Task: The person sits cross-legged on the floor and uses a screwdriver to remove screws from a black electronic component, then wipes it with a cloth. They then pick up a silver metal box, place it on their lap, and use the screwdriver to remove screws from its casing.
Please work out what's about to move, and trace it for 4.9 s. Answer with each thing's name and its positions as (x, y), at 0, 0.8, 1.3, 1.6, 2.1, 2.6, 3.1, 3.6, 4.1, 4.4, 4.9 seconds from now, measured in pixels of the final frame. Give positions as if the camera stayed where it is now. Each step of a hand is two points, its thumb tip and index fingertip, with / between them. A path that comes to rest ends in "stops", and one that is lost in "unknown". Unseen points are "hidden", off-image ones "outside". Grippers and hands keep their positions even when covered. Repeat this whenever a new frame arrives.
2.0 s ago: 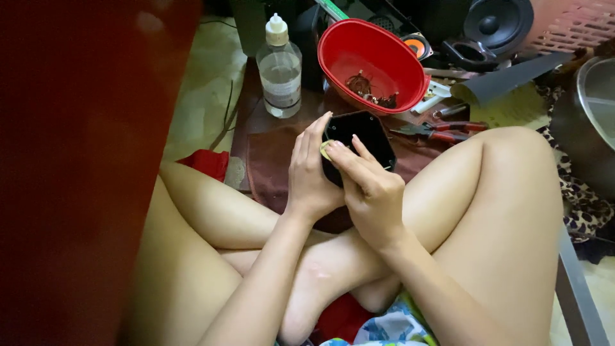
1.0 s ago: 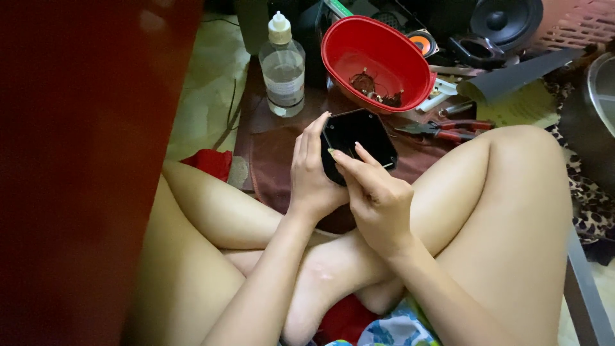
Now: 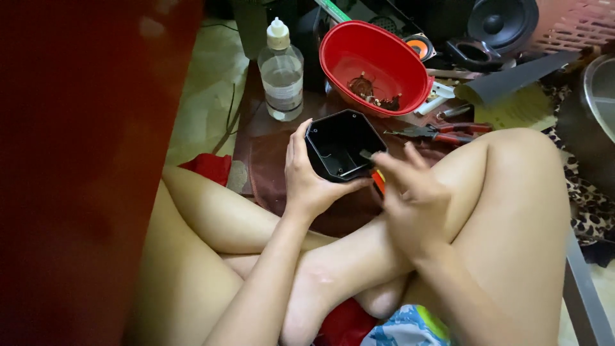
black plastic speaker housing: (344, 146) (345, 146) (350, 140) (336, 138) (314, 129) (293, 129) (316, 143) stops
small piece of sandpaper: (367, 155) (465, 98) hidden hidden hidden hidden hidden hidden hidden hidden hidden
red and yellow screwdriver: (378, 179) (378, 179) (378, 179) (378, 179) (378, 179) (378, 179) (378, 179) (372, 167) (408, 117) (490, 91) (459, 113)
left hand: (367, 184)/(313, 120) (363, 179)/(311, 121) (367, 169)/(312, 115) (352, 164)/(301, 115) (263, 130)/(301, 118) (271, 128)/(276, 121) (345, 177)/(284, 122) (347, 177)/(285, 122) (346, 175)/(283, 123) (341, 173)/(282, 127) (344, 177)/(279, 124)
right hand: (388, 167)/(378, 155) (477, 105)/(484, 101) (460, 87)/(464, 110) (440, 102)/(438, 118) (442, 101)/(436, 118) (444, 103)/(438, 120) (406, 130)/(410, 139) (362, 179)/(383, 170) (395, 136)/(418, 128) (486, 105)/(505, 99) (459, 121)/(469, 115)

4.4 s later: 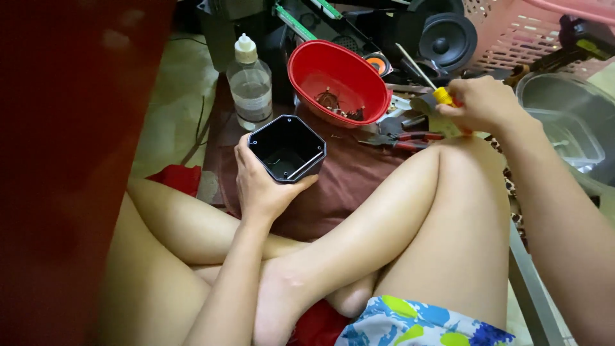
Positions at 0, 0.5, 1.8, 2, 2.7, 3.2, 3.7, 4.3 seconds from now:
black plastic speaker housing: (286, 150) (285, 149) (302, 153) (332, 168) (329, 169) (331, 159) (334, 138) (337, 132)
red and yellow screwdriver: (444, 97) (420, 117) stops
brown cloth: (332, 187) (332, 187) (299, 204) (282, 178) (295, 179) (299, 205) (313, 198) (317, 196)
left hand: (313, 177)/(253, 133) (316, 181)/(250, 130) (238, 142)/(227, 141) (256, 105)/(262, 116) (271, 119)/(308, 124) (290, 120)/(308, 129) (275, 133)/(288, 131) (294, 125)/(317, 125)
right hand: (442, 110)/(458, 105) (421, 126)/(430, 119) (329, 153)/(334, 164) (363, 156)/(364, 150) (353, 165)/(359, 176) (366, 155)/(359, 153) (369, 146)/(363, 154) (377, 140)/(369, 152)

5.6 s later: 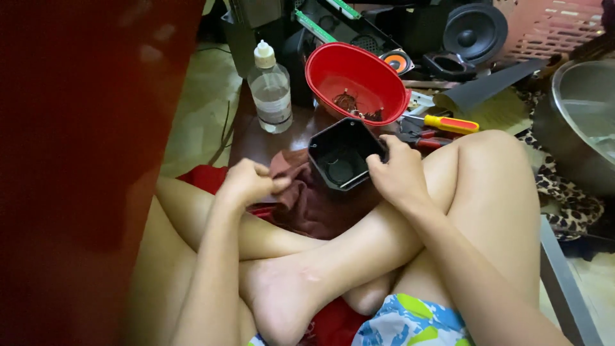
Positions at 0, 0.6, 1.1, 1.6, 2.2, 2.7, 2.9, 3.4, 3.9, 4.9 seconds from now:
black plastic speaker housing: (346, 156) (369, 148) (359, 149) (357, 148) (356, 148) (358, 151) (357, 150) (353, 148) stops
brown cloth: (309, 197) (329, 177) (327, 190) (326, 193) (328, 194) (330, 197) (333, 137) (320, 151) (309, 189) (302, 155)
left hand: (288, 188)/(272, 178) (340, 98)/(342, 109) (329, 195)/(332, 166) (324, 194)/(330, 153) (329, 191)/(337, 159) (331, 192)/(341, 165) (328, 187)/(345, 155) (306, 166)/(308, 141) (301, 168)/(296, 187) (336, 179)/(340, 186)
right hand: (376, 157)/(377, 141) (383, 144)/(386, 143) (375, 144)/(372, 141) (374, 142)/(371, 140) (376, 140)/(374, 140) (376, 142)/(374, 141) stops

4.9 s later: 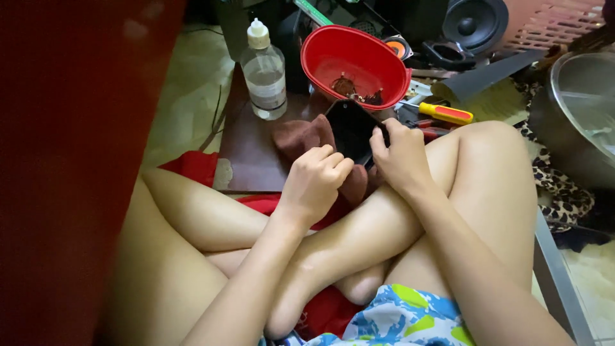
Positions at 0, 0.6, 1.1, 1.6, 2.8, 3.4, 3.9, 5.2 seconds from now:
black plastic speaker housing: (354, 133) (349, 137) (346, 138) (348, 138) (354, 141) (362, 124) (311, 142) (292, 148)
brown cloth: (303, 142) (302, 145) (300, 147) (303, 151) (305, 152) (362, 136) stops
left hand: (338, 167)/(342, 174) (333, 189)/(340, 182) (338, 184)/(348, 176) (334, 186)/(348, 178) (332, 176)/(345, 179) (286, 201)/(283, 168) (277, 173)/(266, 134) (288, 169)/(274, 139)
right hand: (375, 132)/(378, 132) (372, 133)/(371, 133) (370, 133)/(368, 132) (371, 134)/(371, 133) (375, 134)/(378, 135) (407, 109)/(400, 110) (355, 126)/(347, 128) (339, 142)/(326, 149)

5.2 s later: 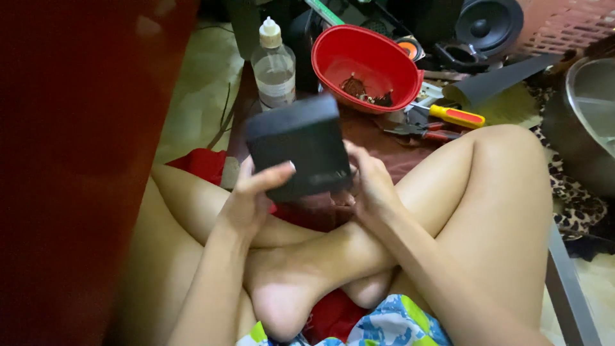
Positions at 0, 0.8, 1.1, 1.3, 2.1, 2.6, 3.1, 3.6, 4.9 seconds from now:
black plastic speaker housing: (298, 148) (296, 147) (391, 98) outside outside outside outside stops
left hand: (294, 169)/(280, 137) (278, 151)/(285, 140) (286, 110)/(317, 101) (325, 73)/(336, 71) (348, 31)/(347, 32) (333, 11)/(329, 7) (272, 15)/outside (253, 19)/outside (278, 48)/(266, 11)
right hand: (346, 142)/(333, 149) (311, 164)/(323, 135) (439, 115)/(418, 105) outside outside outside outside outside outside

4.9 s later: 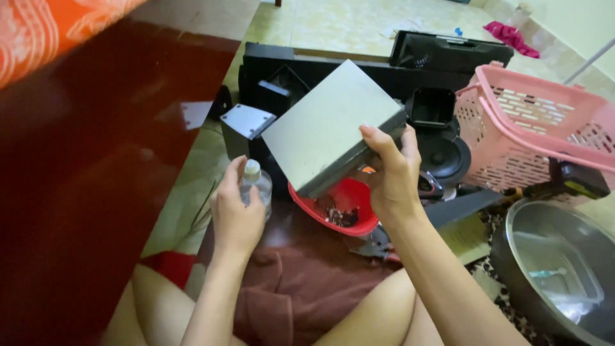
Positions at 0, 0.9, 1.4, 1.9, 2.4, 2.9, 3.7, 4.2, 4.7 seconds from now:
silver speaker box: (333, 130) (308, 291) (299, 310) (285, 327) (286, 337) (268, 340) (259, 312) (269, 308) (264, 311)
left hand: (254, 190)/(245, 158) (227, 255)/(236, 235) (228, 326)/(233, 289) outside/(249, 293) outside/(247, 295) outside/(239, 298) (203, 293)/(250, 283) (210, 290)/(270, 288) (205, 291)/(256, 284)
right hand: (362, 123)/(379, 115) (319, 296)/(355, 228) (285, 335)/(333, 271) outside/(311, 277) outside/(321, 300) outside/(327, 283) (317, 305)/(294, 271) (306, 300)/(287, 286) (341, 282)/(289, 271)

